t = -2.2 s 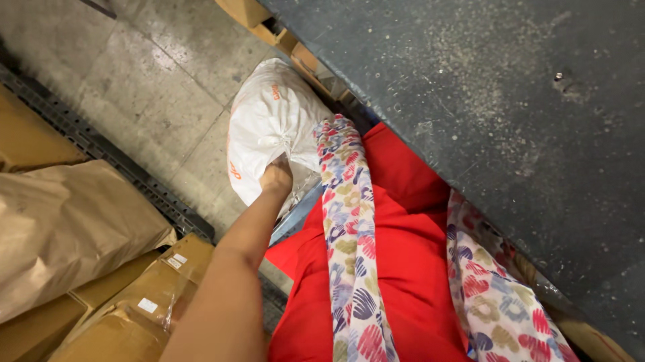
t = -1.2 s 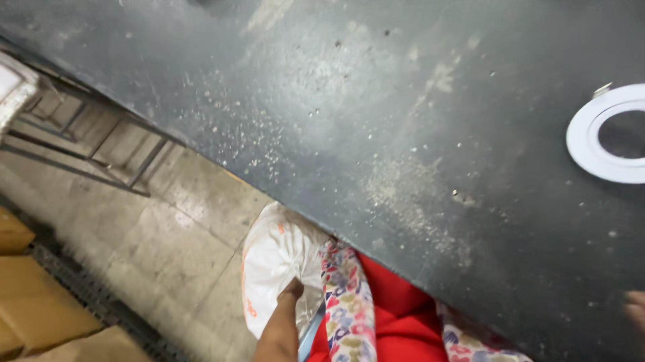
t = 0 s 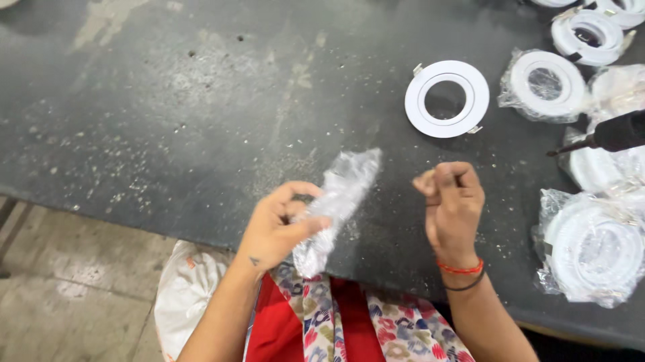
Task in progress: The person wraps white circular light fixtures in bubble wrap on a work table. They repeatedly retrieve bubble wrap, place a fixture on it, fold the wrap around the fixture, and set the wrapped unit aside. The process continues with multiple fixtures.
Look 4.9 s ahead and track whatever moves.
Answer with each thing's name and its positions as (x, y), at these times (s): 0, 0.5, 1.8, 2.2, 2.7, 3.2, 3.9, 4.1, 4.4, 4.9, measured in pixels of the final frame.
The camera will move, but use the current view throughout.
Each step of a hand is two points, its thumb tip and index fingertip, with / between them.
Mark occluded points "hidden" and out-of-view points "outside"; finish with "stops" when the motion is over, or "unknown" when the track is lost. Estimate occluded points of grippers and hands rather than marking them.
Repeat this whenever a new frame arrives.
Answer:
clear bubble wrap pouch: (335, 209) (424, 184) (366, 204) (356, 171) (360, 152) (320, 152) (328, 161) (326, 166) (320, 163) (318, 158)
white circular light fixture: (446, 99) (446, 99) (446, 99) (446, 99) (446, 99) (446, 99) (446, 99) (446, 99) (446, 99) (460, 185)
left hand: (328, 224)/(324, 197) (298, 176)/(290, 161) (310, 173)/(316, 172) (299, 130)/(282, 115) (367, 225)/(374, 200) (378, 226)/(376, 214) (356, 158)/(339, 131) (369, 171)/(348, 127) (376, 197)/(367, 160) (362, 162)/(368, 148)
right hand: (426, 174)/(426, 173) (445, 164)/(439, 155) (393, 251)/(372, 208) (374, 213)/(385, 209) (351, 205)/(342, 169) (267, 161)/(289, 115) (330, 204)/(342, 164) (330, 258)/(335, 217) (429, 167)/(429, 143) (500, 182)/(470, 169)

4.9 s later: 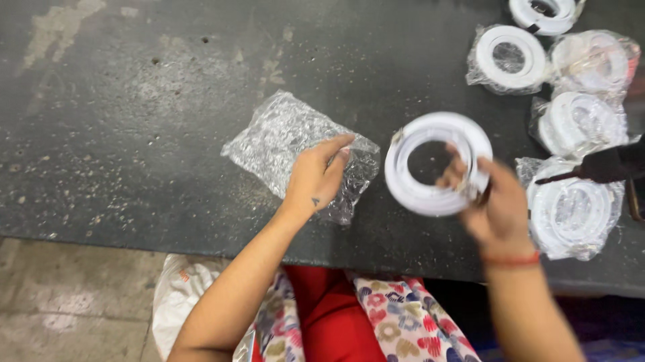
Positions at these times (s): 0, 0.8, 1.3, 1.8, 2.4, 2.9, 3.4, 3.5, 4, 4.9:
clear bubble wrap pouch: (299, 154) (377, 155) (374, 160) (347, 167) (351, 171) (352, 177) stops
white circular light fixture: (438, 164) (369, 149) (368, 147) (348, 149) (353, 152) (353, 159) stops
left hand: (343, 153)/(348, 138) (407, 231)/(389, 188) (350, 215)/(354, 184) (308, 216)/(314, 192) (308, 227)/(318, 205) (261, 218)/(287, 197) (324, 208)/(302, 157) (321, 207)/(304, 162) (305, 200)/(291, 179) (278, 186)/(273, 174)
right hand: (475, 157)/(446, 147) (381, 186)/(369, 169) (362, 188)/(368, 160) (335, 207)/(354, 162) (349, 201)/(339, 172) (422, 230)/(418, 218) (419, 200)/(440, 172) (419, 199)/(437, 174) (426, 201)/(445, 184) (403, 203)/(412, 185)

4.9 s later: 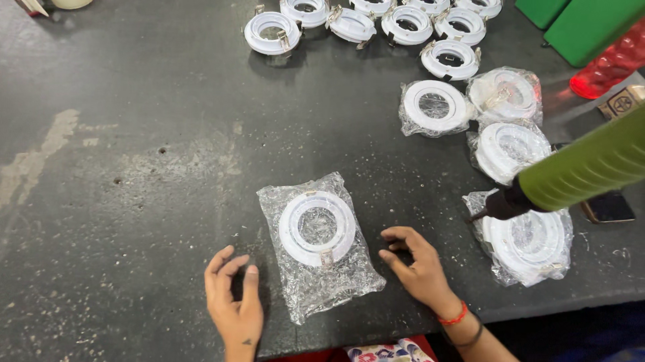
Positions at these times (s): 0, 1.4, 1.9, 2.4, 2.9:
clear bubble wrap pouch: (319, 246) (366, 258) (344, 264) (340, 257) (328, 264)
white circular light fixture: (316, 228) (352, 259) (340, 264) (340, 259) (328, 264)
left hand: (254, 268)/(247, 258) (351, 267)/(343, 238) (350, 299)/(363, 252) (320, 267)/(328, 244) (323, 301)/(294, 246)
right hand: (382, 253)/(385, 233) (400, 258)/(392, 237) (364, 251)/(371, 232) (357, 278)/(356, 257) (351, 302)/(362, 271)

